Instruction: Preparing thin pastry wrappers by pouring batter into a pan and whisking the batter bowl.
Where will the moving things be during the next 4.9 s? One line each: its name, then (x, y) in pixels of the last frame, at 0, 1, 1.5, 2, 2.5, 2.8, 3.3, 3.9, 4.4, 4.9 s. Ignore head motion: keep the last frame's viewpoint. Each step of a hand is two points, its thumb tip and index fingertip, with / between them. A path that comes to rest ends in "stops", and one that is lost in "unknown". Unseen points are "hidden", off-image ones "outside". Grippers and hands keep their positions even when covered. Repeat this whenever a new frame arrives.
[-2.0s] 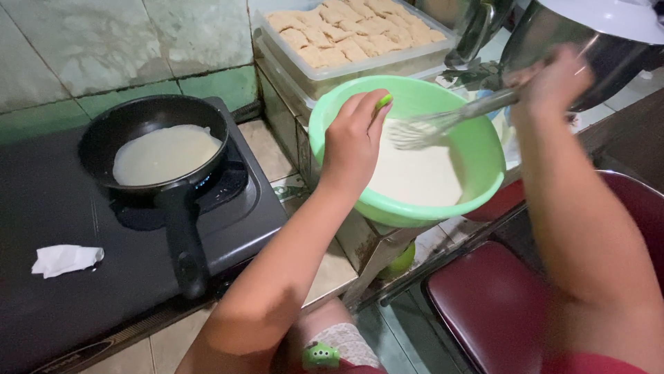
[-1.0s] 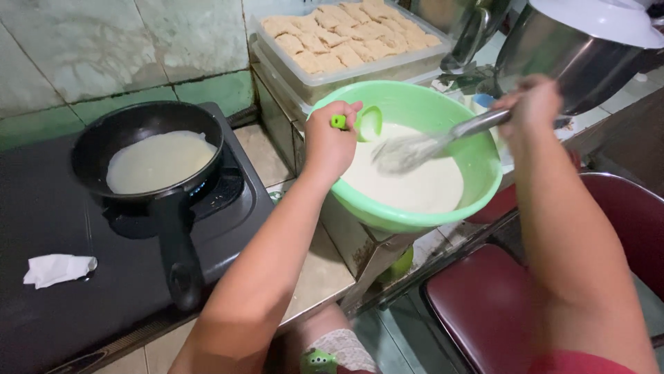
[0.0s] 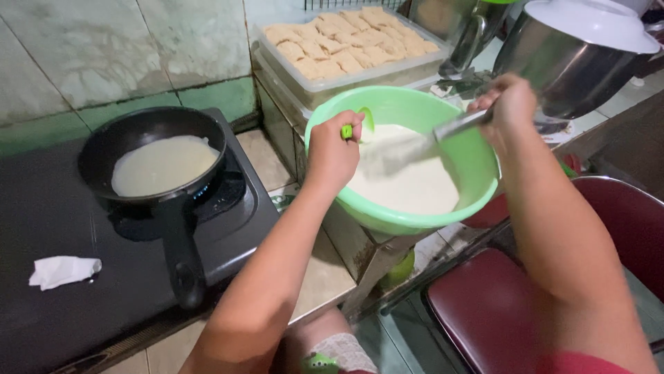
metal wire whisk: (444, 132) (469, 145) (446, 139) (456, 110) (459, 124) (411, 139) (441, 154) (440, 116) (458, 153) (446, 145)
right hand: (506, 77)/(507, 84) (502, 79)/(501, 77) (511, 80)/(504, 76) (515, 43)/(519, 49) (450, 37)/(468, 47) (448, 54)/(458, 70) (485, 70)/(489, 81) (467, 66)/(477, 75) (495, 82)/(493, 85) (512, 82)/(510, 86)

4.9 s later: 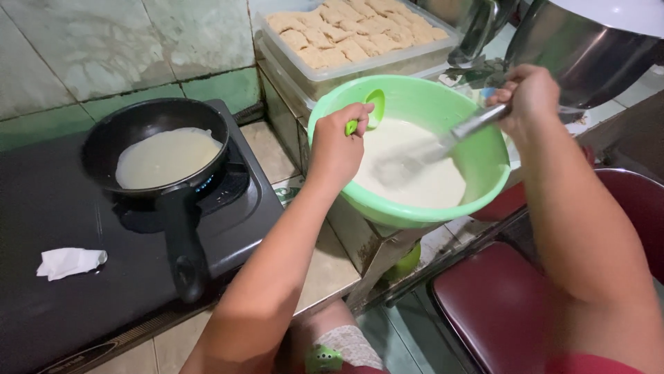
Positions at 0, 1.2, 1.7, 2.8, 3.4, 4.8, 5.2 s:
metal wire whisk: (456, 135) (447, 123) (456, 117) (463, 117) (442, 138) (444, 131) (432, 134)
green plastic ladle: (364, 116) (364, 116) (364, 120) (358, 115) (362, 102) (367, 105) (369, 105)
left hand: (354, 132)/(359, 128) (354, 134)/(360, 130) (355, 133)/(362, 130) (347, 128)/(340, 135) (348, 118)/(336, 125) (349, 121)/(343, 130) (352, 121)/(345, 130)
right hand: (528, 67)/(526, 72) (516, 69)/(521, 74) (525, 64)/(523, 68) (538, 58)/(534, 65) (498, 69)/(500, 73) (503, 60)/(504, 67) (485, 67)/(487, 73)

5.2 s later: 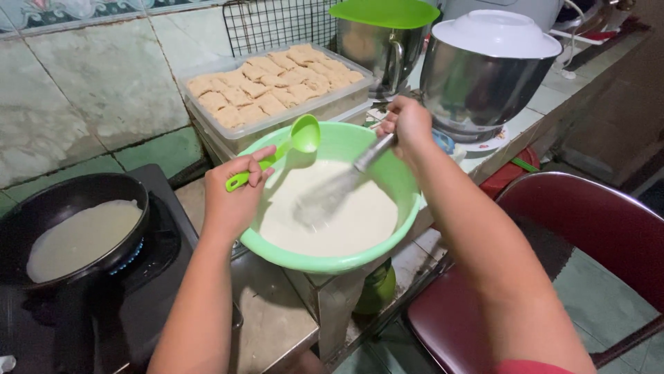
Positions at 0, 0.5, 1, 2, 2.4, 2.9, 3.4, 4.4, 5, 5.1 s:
metal wire whisk: (361, 166) (364, 165) (363, 162) (372, 148) (371, 167) (343, 158) (407, 145) (381, 152) (340, 141) (356, 135)
right hand: (395, 99)/(397, 105) (399, 92)/(396, 98) (396, 94)/(400, 100) (416, 89)/(420, 96) (408, 93)/(407, 98) (374, 96)/(383, 104) (404, 67)/(421, 79) (352, 88)/(373, 96) (360, 84)/(358, 112) (374, 76)/(371, 104)

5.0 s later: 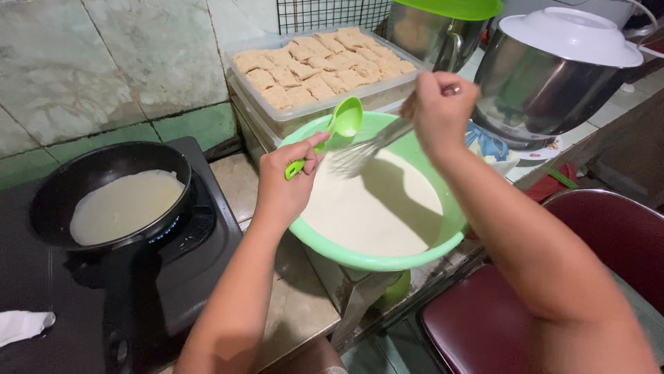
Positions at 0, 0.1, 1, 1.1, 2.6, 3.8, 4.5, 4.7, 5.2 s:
metal wire whisk: (392, 133) (409, 129) (451, 159) (425, 145) (426, 142) (429, 126) (405, 135) (432, 133) (399, 164)
right hand: (424, 74)/(417, 104) (440, 67)/(432, 97) (473, 85)/(474, 89) (479, 84)/(480, 89) (473, 87)/(477, 95) (415, 56)/(432, 73) (466, 72)/(464, 79) (494, 73)/(493, 84) (436, 97)/(441, 101)

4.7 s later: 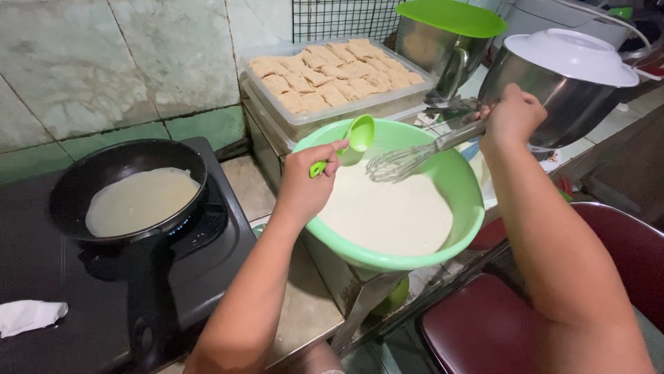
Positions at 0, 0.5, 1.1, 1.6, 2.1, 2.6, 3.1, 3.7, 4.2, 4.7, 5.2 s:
metal wire whisk: (441, 143) (410, 171) (426, 140) (449, 169) (414, 145) (451, 155) (468, 160) (476, 174) (488, 171) (486, 176) (471, 179)
green plastic ladle: (343, 148) (346, 147) (344, 151) (343, 147) (342, 147) (342, 148) (333, 181) (321, 195) (336, 207) (352, 219) (406, 208)
left hand: (331, 166)/(323, 169) (332, 167)/(328, 169) (332, 169)/(332, 170) (331, 167)/(332, 166) (330, 168)/(328, 169) (331, 169)/(327, 171) (327, 190)/(331, 185) (319, 200)/(311, 202) (339, 211)/(326, 196) (365, 224)/(355, 211) (415, 219)/(411, 205)
right hand: (503, 87)/(502, 98) (446, 108)/(451, 113) (481, 70)/(477, 80) (470, 93)/(462, 101) (468, 93)/(467, 100) (506, 99)/(507, 106) (533, 103)/(536, 118) (546, 118)/(550, 131) (564, 109)/(566, 124) (589, 124)/(574, 139) (495, 206)/(499, 180)

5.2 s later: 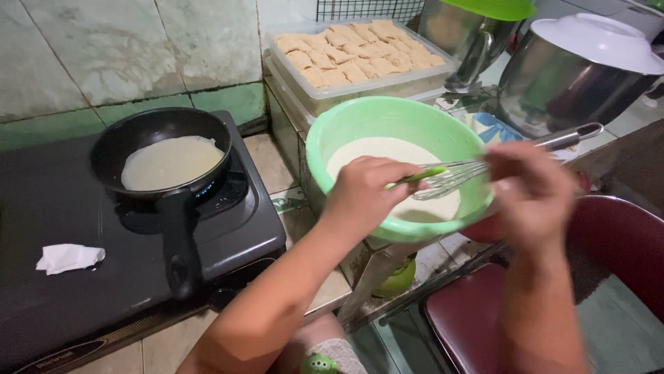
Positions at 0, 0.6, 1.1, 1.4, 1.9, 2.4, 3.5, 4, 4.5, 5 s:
green plastic ladle: (413, 178) (490, 184) (379, 210) stops
black frying pan: (163, 163) (163, 163) (163, 163) (163, 163) (128, 167) (130, 159) (64, 119) (76, 121) (128, 145) (127, 156)
left hand: (422, 187)/(419, 175) (379, 169)/(369, 161) (372, 223)/(373, 197) (61, 132)/(68, 145) (115, 200)/(140, 235) (153, 197)/(186, 206) (139, 238)/(156, 238) (160, 234)/(170, 232) (184, 214)/(194, 228) (180, 209)/(190, 231)
right hand: (499, 177)/(504, 154) (539, 149)/(551, 142) (557, 155)/(561, 145) (274, 153)/(272, 168) (155, 206)/(154, 234) (152, 204)/(150, 237) (93, 284)/(103, 284) (118, 284)/(127, 281) (154, 247)/(162, 256) (150, 233)/(159, 251)

